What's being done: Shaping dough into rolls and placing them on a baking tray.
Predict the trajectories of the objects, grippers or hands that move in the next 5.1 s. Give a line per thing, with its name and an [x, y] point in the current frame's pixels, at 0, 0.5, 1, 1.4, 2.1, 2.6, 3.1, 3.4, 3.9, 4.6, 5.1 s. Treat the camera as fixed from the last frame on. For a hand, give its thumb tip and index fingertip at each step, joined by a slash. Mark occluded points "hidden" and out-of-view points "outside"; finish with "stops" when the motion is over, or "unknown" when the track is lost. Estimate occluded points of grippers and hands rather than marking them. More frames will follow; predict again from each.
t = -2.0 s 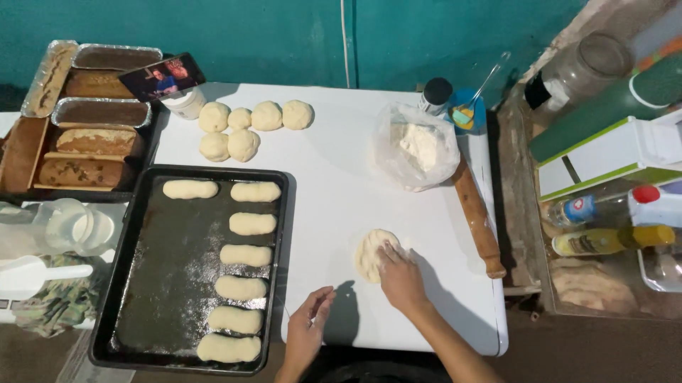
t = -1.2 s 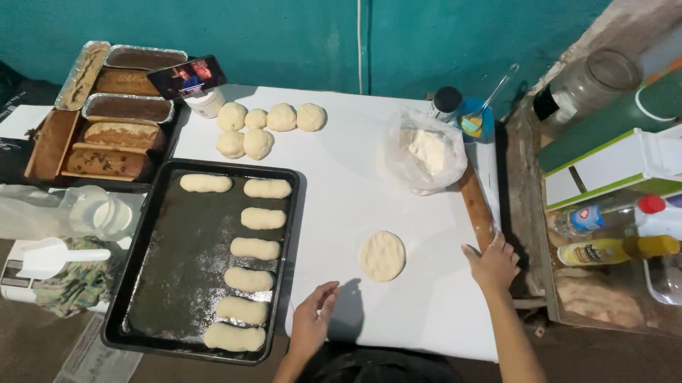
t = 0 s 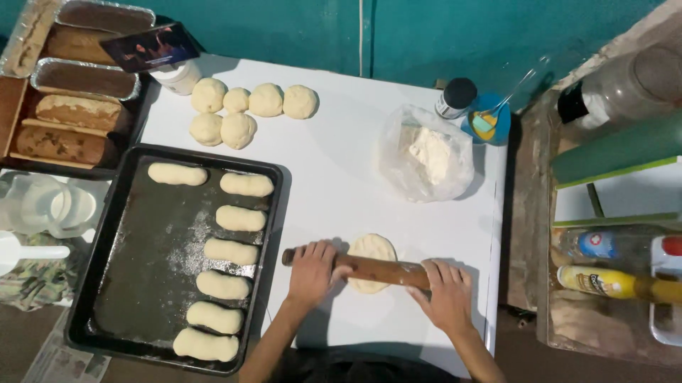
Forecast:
piece of pale dough: [372, 262] [372, 262] [369, 252] [367, 244] [367, 242] [374, 251] [383, 245] [389, 270] stops
wooden rolling pin: [373, 269] [377, 231] [372, 248] [370, 256] [369, 270] [362, 300] [340, 347] [341, 350] [392, 255] [382, 292] [378, 321]
left hand: [352, 272]/[336, 249] [351, 198]/[338, 191] [380, 262]/[368, 224] [379, 286]/[380, 255] [390, 289]/[384, 249] [349, 309]/[359, 285] [319, 363]/[325, 332] [326, 366]/[328, 334] [386, 270]/[389, 241] [353, 325]/[352, 287] [333, 330]/[344, 305]
right hand: [411, 285]/[423, 260] [424, 218]/[428, 223] [379, 230]/[395, 220] [363, 242]/[369, 232] [353, 221]/[364, 210] [362, 226]/[372, 213] [368, 283]/[377, 268] [403, 300]/[404, 295] [434, 279]/[439, 252] [418, 331]/[430, 299] [423, 344]/[429, 319]

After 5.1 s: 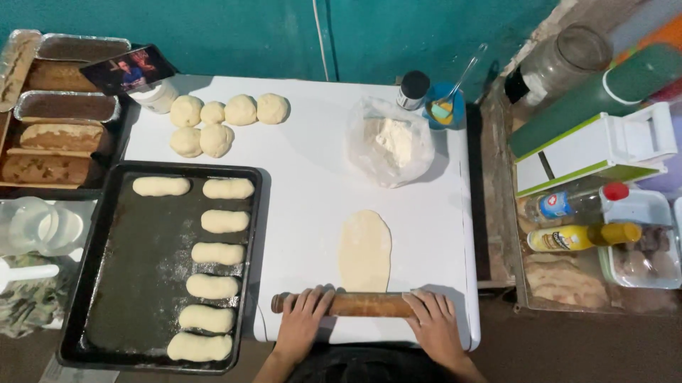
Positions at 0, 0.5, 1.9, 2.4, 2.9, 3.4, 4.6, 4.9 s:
wooden rolling pin: [362, 304] [368, 242] [293, 229] [298, 239] stops
left hand: [319, 316]/[327, 291] [346, 245]/[339, 216] [296, 272]/[273, 269] [347, 223]/[346, 201] [357, 219]/[355, 215] [337, 229]/[346, 221] [345, 267]/[359, 240] [357, 281]/[360, 248]
right hand: [406, 319]/[408, 294] [400, 249]/[410, 222] [369, 284]/[370, 271] [372, 214]/[380, 207] [390, 228]/[387, 220] [398, 231]/[385, 224] [387, 263]/[374, 245] [385, 272]/[375, 252]

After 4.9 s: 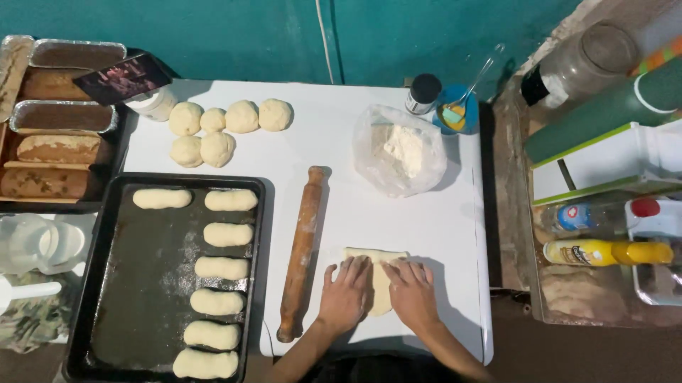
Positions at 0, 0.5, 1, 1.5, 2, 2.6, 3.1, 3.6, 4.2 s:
piece of pale dough: [378, 277] [382, 281] [378, 283] [378, 276] [376, 292] [380, 293] [381, 297] stops
left hand: [365, 292]/[368, 258] [366, 269]/[370, 245] [357, 303]/[369, 277] [370, 297]/[371, 273] [365, 314]/[371, 283] [375, 328]/[371, 295] [357, 319]/[371, 290] [374, 344]/[372, 312] [360, 334]/[365, 302]
right hand: [394, 282]/[384, 261] [394, 262]/[393, 250] [399, 299]/[386, 280] [388, 299]/[384, 278] [394, 307]/[387, 287] [387, 327]/[384, 301] [396, 308]/[392, 291] [389, 337]/[386, 314] [396, 322]/[395, 305]

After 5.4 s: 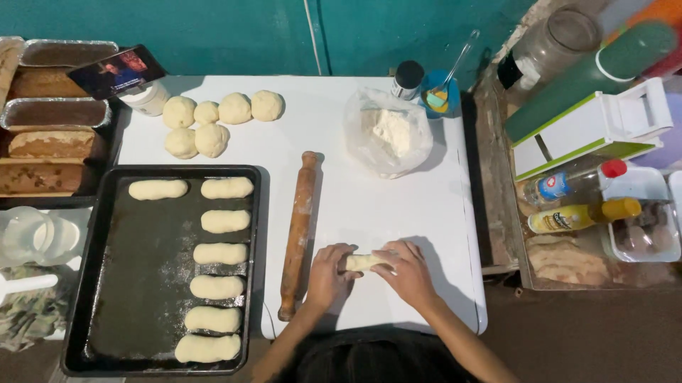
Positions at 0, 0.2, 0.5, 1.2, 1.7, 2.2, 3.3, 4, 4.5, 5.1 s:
piece of pale dough: [364, 262] [360, 263] [357, 265] [367, 260] [374, 259] [376, 259] [380, 225] [377, 244] stops
left hand: [360, 276]/[354, 247] [353, 276]/[351, 251] [350, 273]/[353, 253] [356, 271]/[353, 253] [360, 269]/[359, 251] [356, 266]/[358, 249] [376, 223]/[361, 195] [370, 266]/[374, 241] [340, 256]/[344, 230] [355, 255]/[342, 230]
right hand: [373, 271]/[376, 254] [356, 276]/[356, 257] [358, 272]/[355, 261] [378, 267]/[380, 256] [390, 267]/[394, 252] [397, 266]/[397, 254] [387, 227]/[397, 195] [391, 256]/[390, 236] [388, 261]/[389, 239] [386, 263]/[402, 244]

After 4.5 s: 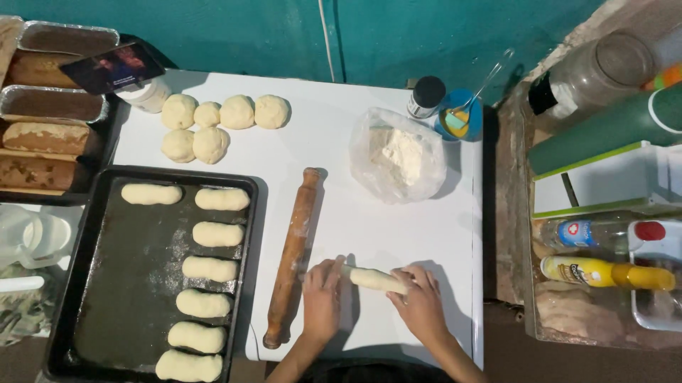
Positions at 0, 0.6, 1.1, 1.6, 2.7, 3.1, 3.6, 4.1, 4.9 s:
piece of pale dough: [375, 279] [375, 279] [375, 290] [366, 292] [372, 297] [370, 295] [361, 295] [365, 298] [371, 299]
left hand: [338, 288]/[344, 260] [353, 287]/[342, 259] [372, 304]/[359, 285] [354, 286]/[358, 286] [370, 322]/[372, 284] [365, 317]/[355, 277] [338, 313]/[329, 284] [337, 320]/[325, 284] [347, 309]/[340, 287]
right hand: [389, 297]/[392, 273] [387, 296]/[406, 276] [381, 293]/[385, 280] [381, 285]/[380, 283] [375, 309]/[376, 278] [377, 311]/[386, 278] [346, 315]/[342, 284] [349, 311]/[342, 292] [384, 316]/[386, 282]

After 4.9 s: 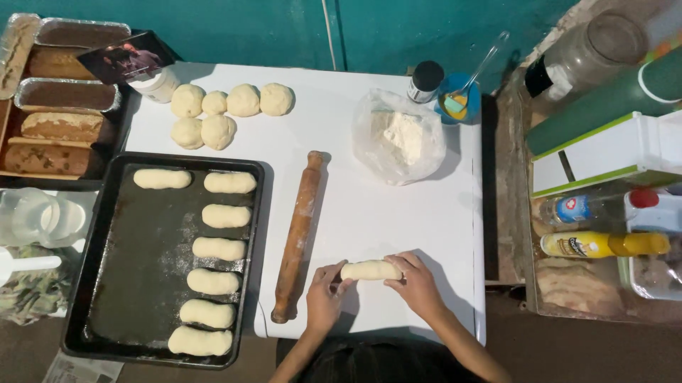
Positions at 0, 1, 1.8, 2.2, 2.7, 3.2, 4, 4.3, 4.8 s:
piece of pale dough: [372, 270] [365, 264] [333, 273] [213, 243] [182, 210] [178, 212] [175, 211] stops
left hand: [349, 281]/[342, 260] [354, 271]/[340, 261] [321, 285]/[314, 275] [177, 250]/[183, 240] [144, 202]/[128, 204] [148, 226]/[140, 196] [138, 219]/[118, 195] [138, 228]/[122, 206] [143, 233]/[142, 207]
right hand: [384, 286]/[386, 254] [386, 269]/[392, 258] [336, 272]/[334, 266] [190, 241]/[200, 232] [157, 201]/[177, 197] [155, 215]/[158, 195] [143, 217]/[148, 192] [141, 217]/[142, 191] [159, 216]/[164, 190]

